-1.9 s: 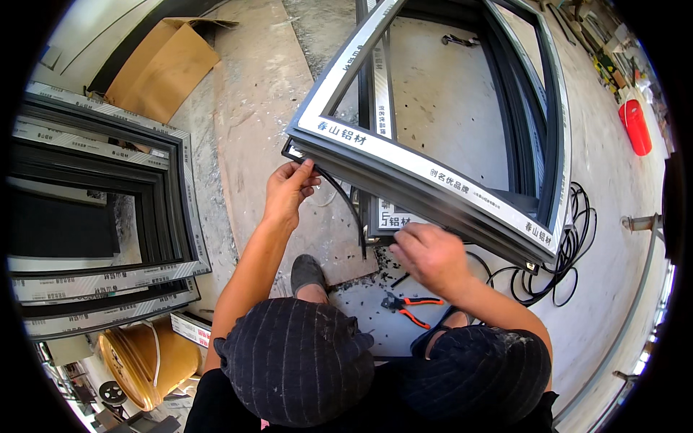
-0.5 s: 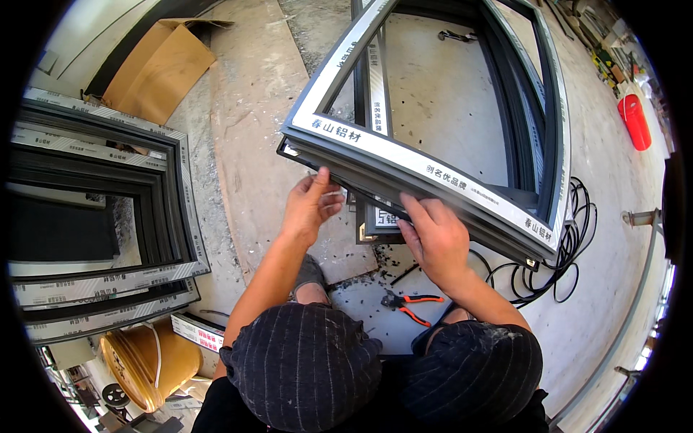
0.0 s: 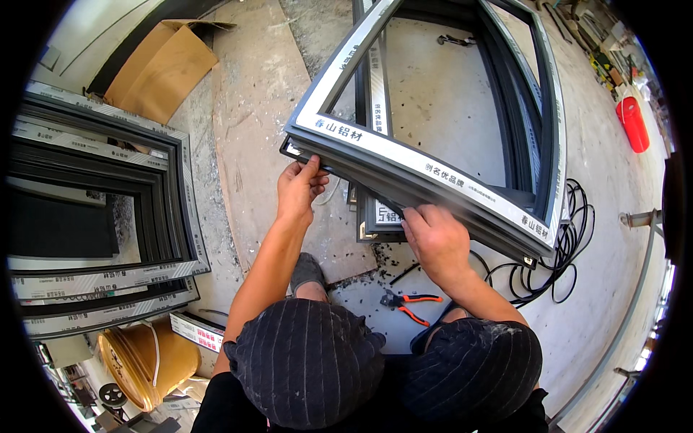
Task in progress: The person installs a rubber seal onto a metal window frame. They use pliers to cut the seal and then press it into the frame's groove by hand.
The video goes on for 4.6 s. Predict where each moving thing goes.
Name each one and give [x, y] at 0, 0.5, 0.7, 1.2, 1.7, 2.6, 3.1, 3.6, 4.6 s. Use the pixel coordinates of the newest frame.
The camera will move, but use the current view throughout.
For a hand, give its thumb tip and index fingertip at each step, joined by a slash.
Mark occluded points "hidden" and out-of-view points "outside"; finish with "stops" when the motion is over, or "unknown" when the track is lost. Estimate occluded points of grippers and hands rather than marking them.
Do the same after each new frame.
grey aluminium window frame with white tape: [435, 121] [439, 120] [439, 122] [441, 122] [441, 124] [441, 124] [433, 123] [419, 118] [415, 112]
black rubber seal strip: [363, 188] [363, 194] [366, 199] [373, 192] [381, 193] [382, 194] [378, 194] [355, 194] [357, 190]
left hand: [315, 155]/[316, 168] [329, 161]/[330, 169] [332, 166]/[334, 174] [343, 170]/[343, 177] [357, 175]/[356, 182] [356, 176]/[355, 181] [348, 172]/[343, 176] [334, 170]/[335, 182] [343, 178]/[348, 189]
right hand: [415, 228]/[411, 213] [421, 225]/[416, 207] [397, 244]/[400, 224] [408, 235]/[402, 213] [418, 223]/[415, 205] [417, 222]/[414, 203] [415, 230]/[409, 211] [445, 198]/[457, 188] [450, 194]/[459, 187]

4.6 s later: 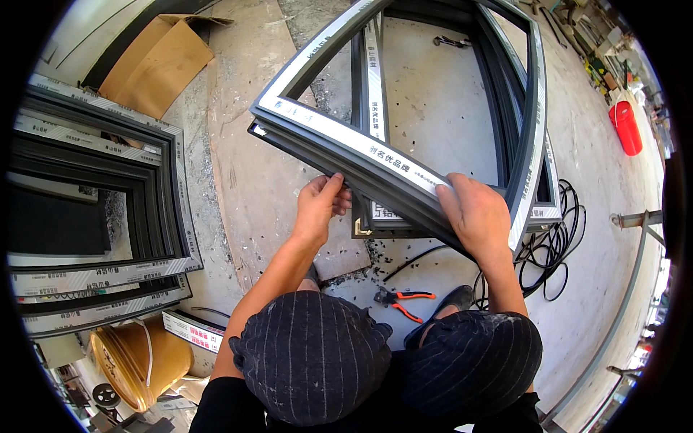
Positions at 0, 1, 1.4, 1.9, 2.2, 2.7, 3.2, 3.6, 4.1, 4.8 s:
grey aluminium window frame with white tape: [412, 110] [414, 113] [416, 115] [424, 111] [420, 108] [426, 110] [433, 113] stops
black rubber seal strip: [352, 186] [357, 188] [353, 187] [337, 179] [336, 179] [358, 185] [366, 184] [368, 189] stops
left hand: [338, 174]/[343, 186] [354, 180]/[351, 192] [348, 178]/[343, 187] [281, 141]/[284, 152] [256, 126]/[259, 137] [377, 215]/[387, 206] [378, 212]/[384, 203] [380, 217]/[390, 203] [365, 209]/[377, 193] [361, 214]/[380, 199]

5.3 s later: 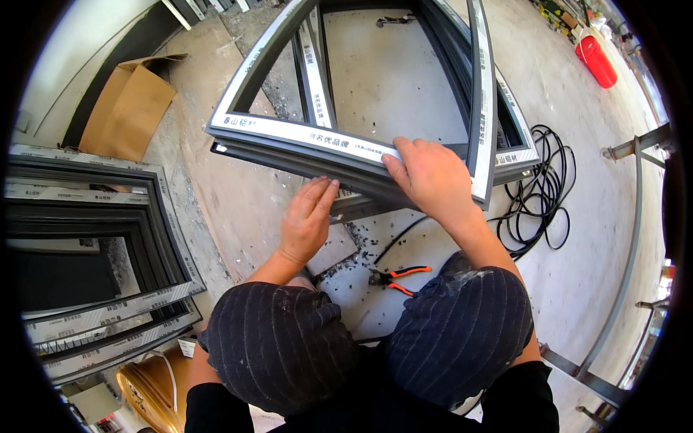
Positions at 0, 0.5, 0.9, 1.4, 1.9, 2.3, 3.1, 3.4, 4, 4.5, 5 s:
grey aluminium window frame with white tape: [364, 89] [360, 90] [364, 89] [365, 90] [364, 88] [364, 89] [345, 82] [336, 83] [266, 85] [256, 85] [247, 107]
black rubber seal strip: [322, 179] [320, 180] [322, 180] [323, 178] [322, 179] [319, 177] [306, 178] hidden hidden hidden hidden
left hand: [326, 205]/[340, 186] [332, 207]/[346, 189] [335, 208]/[351, 189] [331, 204]/[344, 185] [335, 207]/[347, 189] [307, 197]/[315, 175] [322, 197]/[334, 178] [300, 194]/[308, 178] [228, 203]/[218, 180] [291, 196]/[259, 174] [221, 246]/[201, 230]
right hand: [391, 159]/[406, 154] [386, 156]/[406, 158] [390, 157]/[405, 152] [391, 157]/[405, 151] [387, 159]/[408, 159] [389, 157]/[410, 158] [397, 159]/[410, 150] [430, 172]/[444, 160] [240, 184]/[255, 179] [382, 52]/[392, 53] [422, 40]/[438, 48]

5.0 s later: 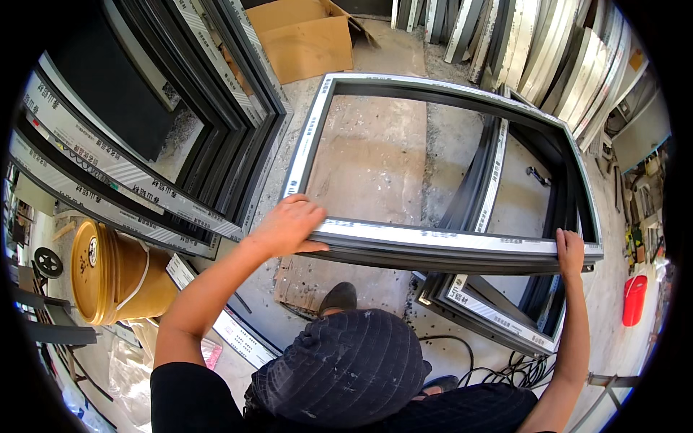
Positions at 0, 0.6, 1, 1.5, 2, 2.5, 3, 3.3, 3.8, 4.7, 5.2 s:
grey aluminium window frame with white tape: [444, 173] [422, 180] [427, 181] [441, 166] [384, 71] [206, 111] stops
grey aluminium window frame with white tape: [520, 225] [520, 225] [520, 225] [520, 225] [520, 225] [520, 225] [520, 225] [514, 239] [495, 239] [463, 221] [463, 224]
left hand: [326, 247]/[321, 218] [366, 253]/[349, 226] [370, 252]/[351, 225] [351, 252]/[332, 221] [265, 225]/[244, 212] [295, 262]/[292, 256] [408, 273]/[402, 275] [408, 284]/[404, 295] [343, 194]/[345, 203] [370, 179]/[373, 189] [377, 181]/[376, 192]
right hand: [561, 230]/[562, 241] [553, 226]/[557, 228] [601, 252]/[588, 251] [626, 242]/[618, 235] unknown

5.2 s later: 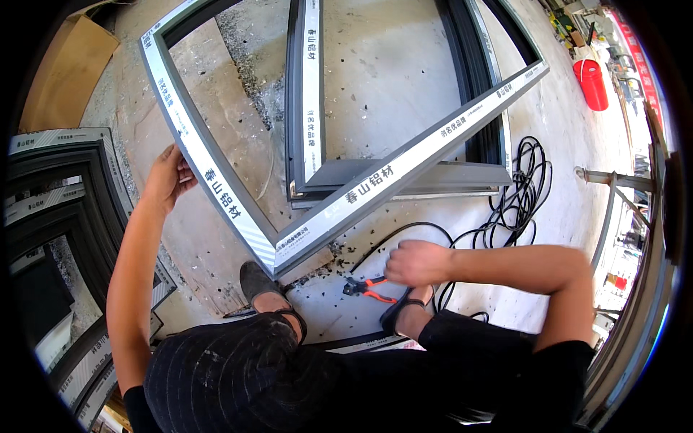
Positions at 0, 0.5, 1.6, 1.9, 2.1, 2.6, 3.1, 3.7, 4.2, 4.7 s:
long coiled black rubber seal: [520, 197] [520, 216] [510, 217] [531, 222] [512, 233] [332, 311] [281, 259] [284, 237] [284, 230] [294, 246]
orange-handled pliers: [368, 288] [368, 288] [368, 288] [368, 288] [368, 288] [368, 288] [369, 281] [342, 227] [393, 140] [325, 282]
left hand: [184, 140]/[196, 147] [281, 283]/[266, 293] unknown
right hand: [403, 269]/[399, 266] [401, 276]/[403, 270] [464, 221]/[463, 214] unknown

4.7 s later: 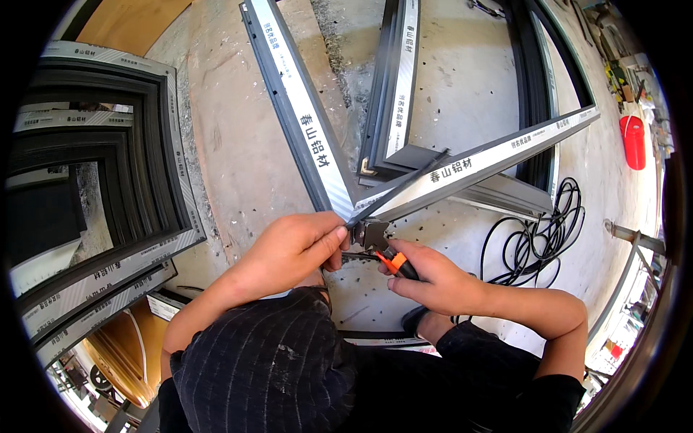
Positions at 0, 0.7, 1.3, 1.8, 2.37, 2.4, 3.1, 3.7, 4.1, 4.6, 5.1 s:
long coiled black rubber seal: [355, 220] [351, 224] [344, 232] [326, 265] [368, 254] [362, 254] [322, 254] [329, 237] [329, 247] stops
orange-handled pliers: [390, 254] [385, 255] [437, 253] [447, 243] stops
left hand: [343, 234]/[337, 248] [341, 237]/[330, 249] [337, 246]/[343, 252] [321, 278]/[333, 256] [289, 213]/[316, 202] [288, 215]/[313, 205] [299, 225]/[294, 224] [316, 207]/[312, 200] [319, 219]/[311, 214] [319, 216]/[314, 218] [323, 216]/[319, 227]
right hand: [392, 285]/[386, 256] [393, 279]/[389, 250] [439, 269]/[440, 251] [349, 327]/[341, 295] [422, 299]/[428, 289] [417, 298]/[423, 287] [363, 295]/[371, 287] [366, 287]/[371, 278] [366, 291]/[371, 282] [369, 284]/[373, 276] [371, 283]/[373, 275]

